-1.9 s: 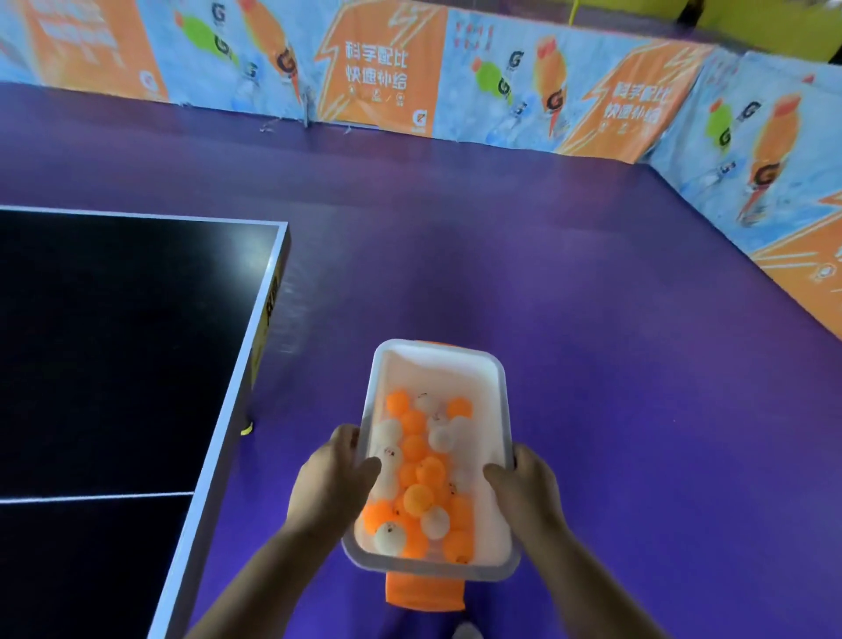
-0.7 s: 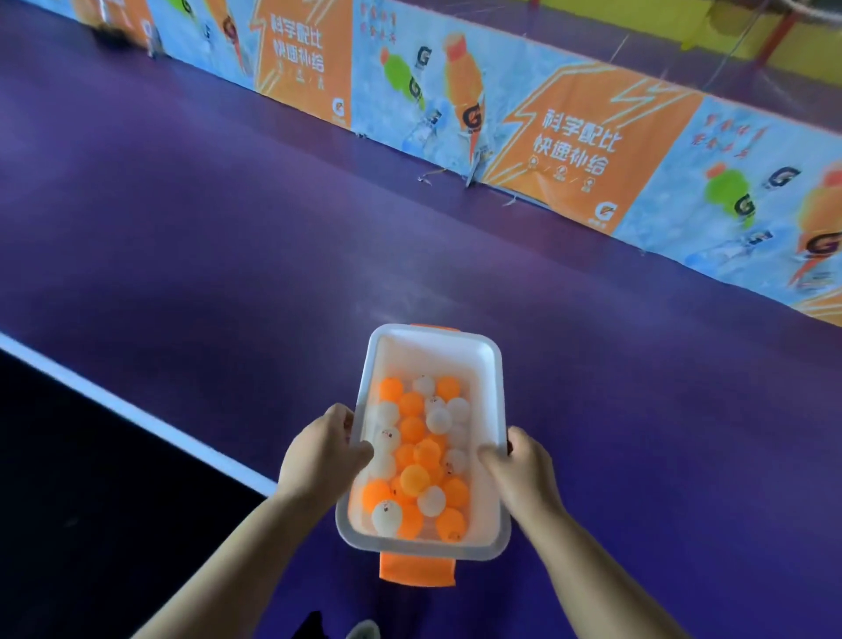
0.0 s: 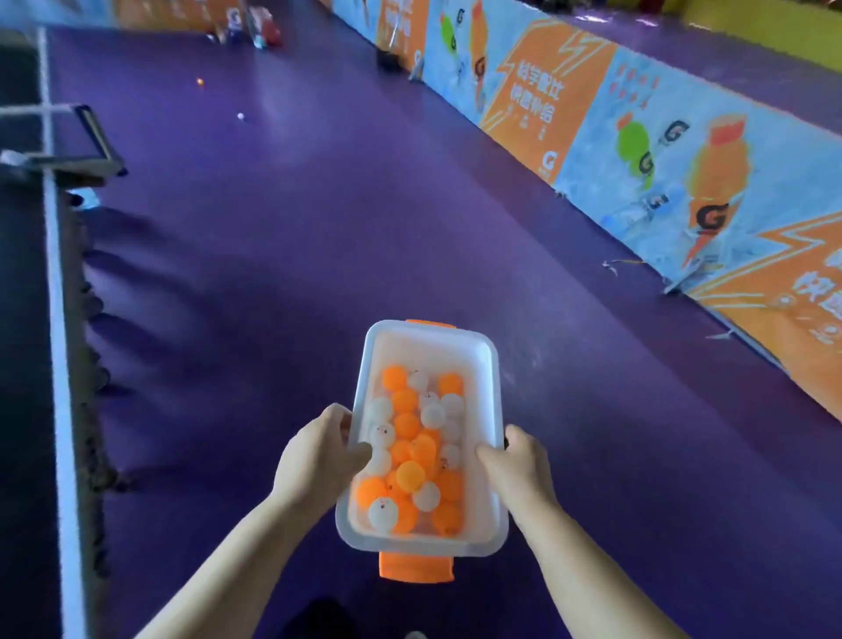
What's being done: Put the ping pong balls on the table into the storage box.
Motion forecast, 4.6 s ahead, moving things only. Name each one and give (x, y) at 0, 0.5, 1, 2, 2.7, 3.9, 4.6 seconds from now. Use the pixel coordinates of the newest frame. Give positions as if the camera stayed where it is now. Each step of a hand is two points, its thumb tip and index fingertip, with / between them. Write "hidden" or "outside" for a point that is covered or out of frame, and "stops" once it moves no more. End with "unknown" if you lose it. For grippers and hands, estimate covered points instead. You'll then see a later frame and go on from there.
translucent storage box with orange latches: (425, 440) (325, 284) (242, 176) (157, 57) (75, 24) outside outside
left hand: (360, 446)/(352, 437) (279, 286)/(273, 281) (200, 179)/(193, 178) (131, 54)/(125, 54) (61, 27)/(55, 27) outside (12, 129)/outside
right hand: (485, 449)/(496, 457) (373, 285)/(372, 288) (282, 174)/(284, 175) (187, 59)/(190, 56) (89, 20)/(92, 23) outside outside

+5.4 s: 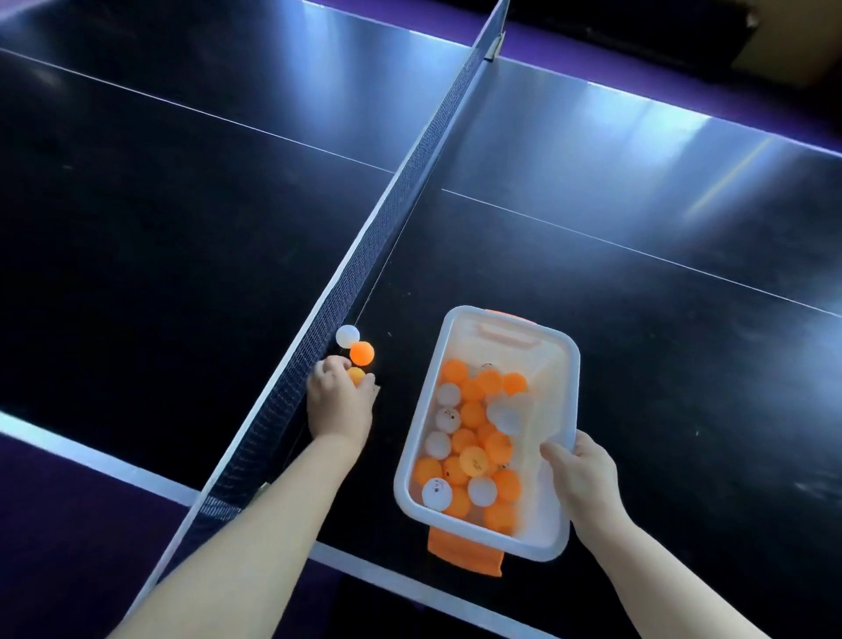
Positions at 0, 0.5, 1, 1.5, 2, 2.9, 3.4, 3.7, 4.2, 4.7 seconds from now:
translucent storage box with orange latches: (489, 432) (488, 429) (488, 429) (491, 431) (492, 431) (566, 490) outside outside outside hidden
white ping pong ball: (504, 415) (517, 418) (519, 419) (516, 435) (516, 436) hidden hidden hidden hidden hidden
yellow-orange ping pong ball: (355, 375) (379, 375) (407, 373) (461, 413) (468, 393) (539, 433) hidden hidden hidden hidden
orange ping pong ball: (362, 353) (362, 353) (436, 341) (474, 361) (475, 360) (560, 404) hidden hidden hidden hidden
white ping pong ball: (347, 336) (347, 336) (347, 336) (347, 336) (405, 383) (531, 484) outside outside outside hidden
left hand: (369, 373)/(346, 364) (354, 364)/(343, 337) (442, 344)/(428, 329) (441, 342)/(440, 323) (341, 359)/(360, 355) (526, 436)/(512, 398) outside outside outside unknown
right hand: (541, 446)/(538, 448) (540, 439)/(533, 443) (545, 438)/(536, 440) (545, 442)/(536, 444) (544, 442)/(535, 439) (626, 535)/(619, 531) outside outside unknown

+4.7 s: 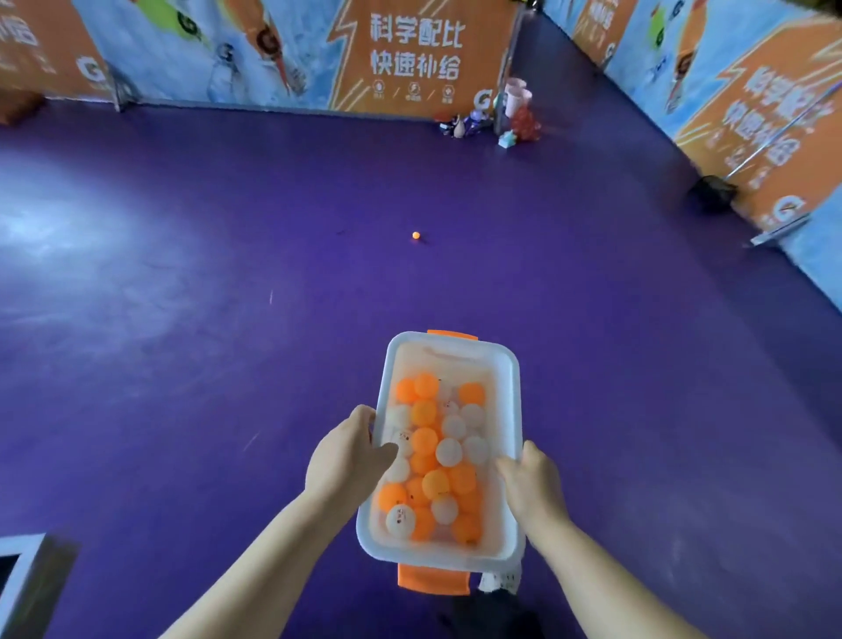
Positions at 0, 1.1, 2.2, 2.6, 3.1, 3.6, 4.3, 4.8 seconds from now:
translucent storage box with orange latches: (443, 452) (449, 245) (418, 324) (434, 254) (422, 201) (385, 205) (384, 222) (380, 156)
white ping pong ball: (464, 347) (464, 347) (456, 332) (440, 244) (410, 191) (376, 196) (373, 215) hidden
orange ping pong ball: (416, 236) (416, 236) (416, 236) (416, 236) (416, 236) (416, 236) (411, 227) (380, 151)
left hand: (388, 443)/(376, 434) (432, 255)/(430, 260) (411, 333)/(412, 338) (425, 264)/(426, 265) (413, 209)/(415, 210) (379, 211)/(381, 212) (381, 229)/(383, 230) (376, 164)/(380, 163)
right hand: (501, 462)/(516, 471) (515, 247)/(516, 253) (455, 331)/(454, 331) (439, 242)/(436, 242) (441, 182)/(437, 178) (411, 202)/(410, 204) (410, 224)/(407, 223) (386, 146)/(378, 140)

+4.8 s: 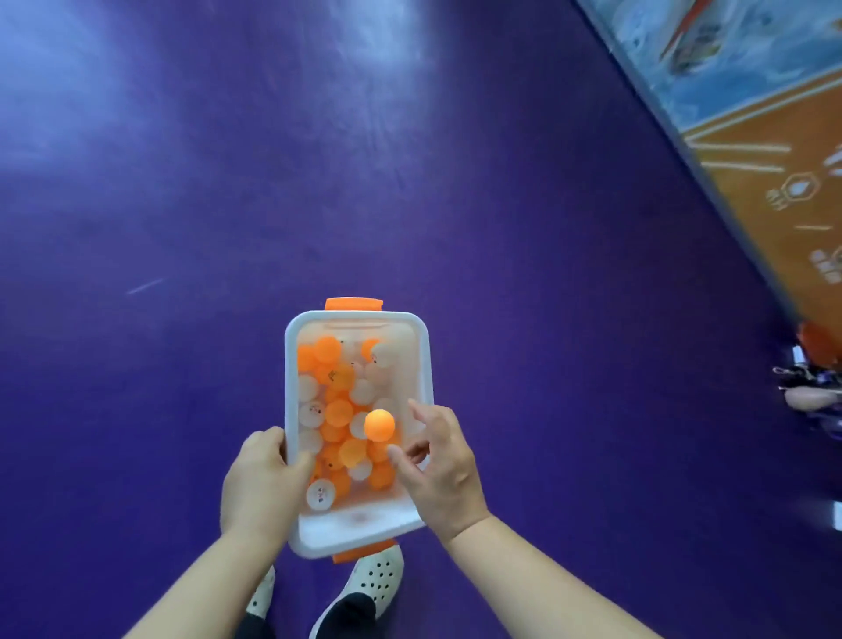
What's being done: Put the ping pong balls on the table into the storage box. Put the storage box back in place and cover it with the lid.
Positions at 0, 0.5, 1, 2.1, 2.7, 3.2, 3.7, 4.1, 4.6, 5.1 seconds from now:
translucent storage box with orange latches: (359, 431) outside hidden hidden hidden hidden hidden outside outside outside
orange ping pong ball: (379, 424) outside hidden hidden hidden hidden hidden outside outside outside
right hand: (392, 446)/(407, 402) (148, 629)/(186, 506) unknown

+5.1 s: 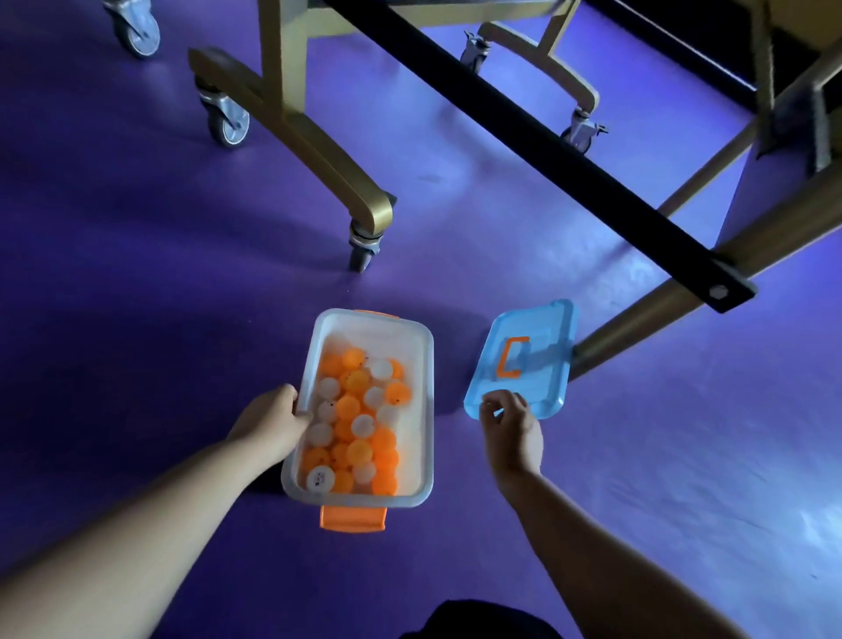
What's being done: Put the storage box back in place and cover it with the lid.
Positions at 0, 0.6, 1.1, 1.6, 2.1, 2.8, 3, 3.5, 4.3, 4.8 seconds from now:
translucent storage box with orange latches: (362, 408) (364, 409) (366, 409) (360, 441) (359, 443) (357, 448) (360, 449) (318, 411) (318, 398) (325, 394)
blue lid with orange handle: (522, 358) (518, 362) (513, 332) (389, 377) (382, 393) (370, 402) (373, 403) (337, 374) stops
left hand: (305, 404)/(293, 409) (309, 415)/(296, 396) (308, 387)/(300, 390) (306, 385)/(297, 407) (312, 433)/(296, 419) (309, 453)/(288, 450) (309, 451)/(288, 468) (260, 392)/(222, 352) (247, 393)/(215, 357) (223, 370)/(223, 331)
right hand: (488, 407)/(485, 403) (541, 392)/(554, 372) (540, 422)/(563, 390) (442, 446)/(454, 419) (430, 469)/(442, 446) (423, 475)/(433, 456) (426, 474)/(432, 464) (336, 467)/(324, 463) (403, 376)/(418, 353) (409, 384)/(418, 357)

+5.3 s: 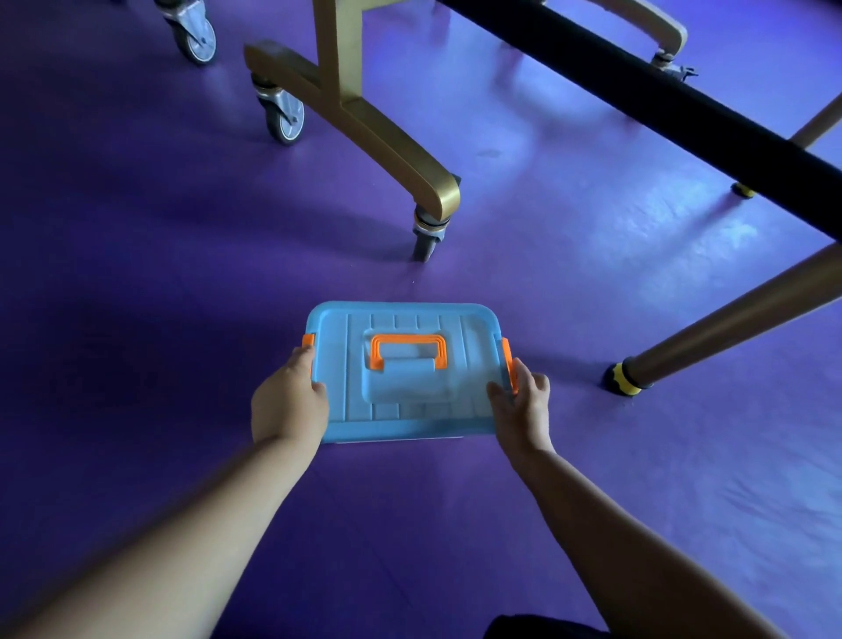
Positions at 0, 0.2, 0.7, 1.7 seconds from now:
translucent storage box with orange latches: (405, 398) (403, 397) (404, 405) (477, 332)
blue lid with orange handle: (405, 370) (404, 370) (405, 373) (497, 281)
left hand: (307, 378)/(302, 337) (307, 378)/(302, 336) (305, 387)/(297, 390) (414, 379)/(391, 356)
right hand: (492, 385)/(505, 356) (495, 385)/(503, 353) (497, 390)/(511, 356) (525, 315)/(547, 302)

